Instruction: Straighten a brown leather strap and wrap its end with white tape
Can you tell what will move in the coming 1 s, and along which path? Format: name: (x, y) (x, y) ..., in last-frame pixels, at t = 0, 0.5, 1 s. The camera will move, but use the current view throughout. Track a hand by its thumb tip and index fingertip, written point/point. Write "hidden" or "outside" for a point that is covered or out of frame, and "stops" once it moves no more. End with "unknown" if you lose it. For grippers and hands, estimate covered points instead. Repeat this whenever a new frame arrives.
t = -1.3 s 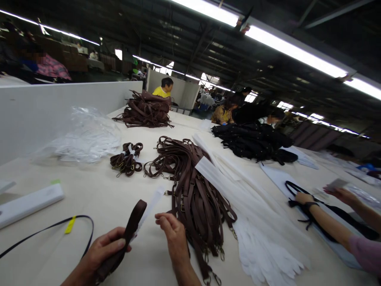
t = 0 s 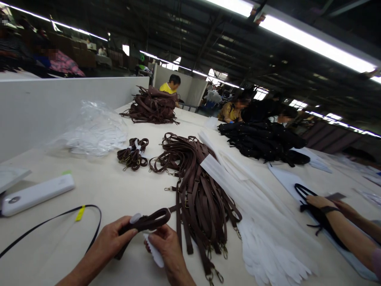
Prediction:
folded brown leather strap: (142, 226) (143, 235) (135, 234)
white tape strip: (151, 245) (139, 243) (143, 233)
left hand: (136, 228)/(139, 221) (133, 236)/(139, 230) (131, 236)/(139, 224)
right hand: (147, 235)/(147, 228) (142, 252)/(136, 248) (143, 233)/(140, 229)

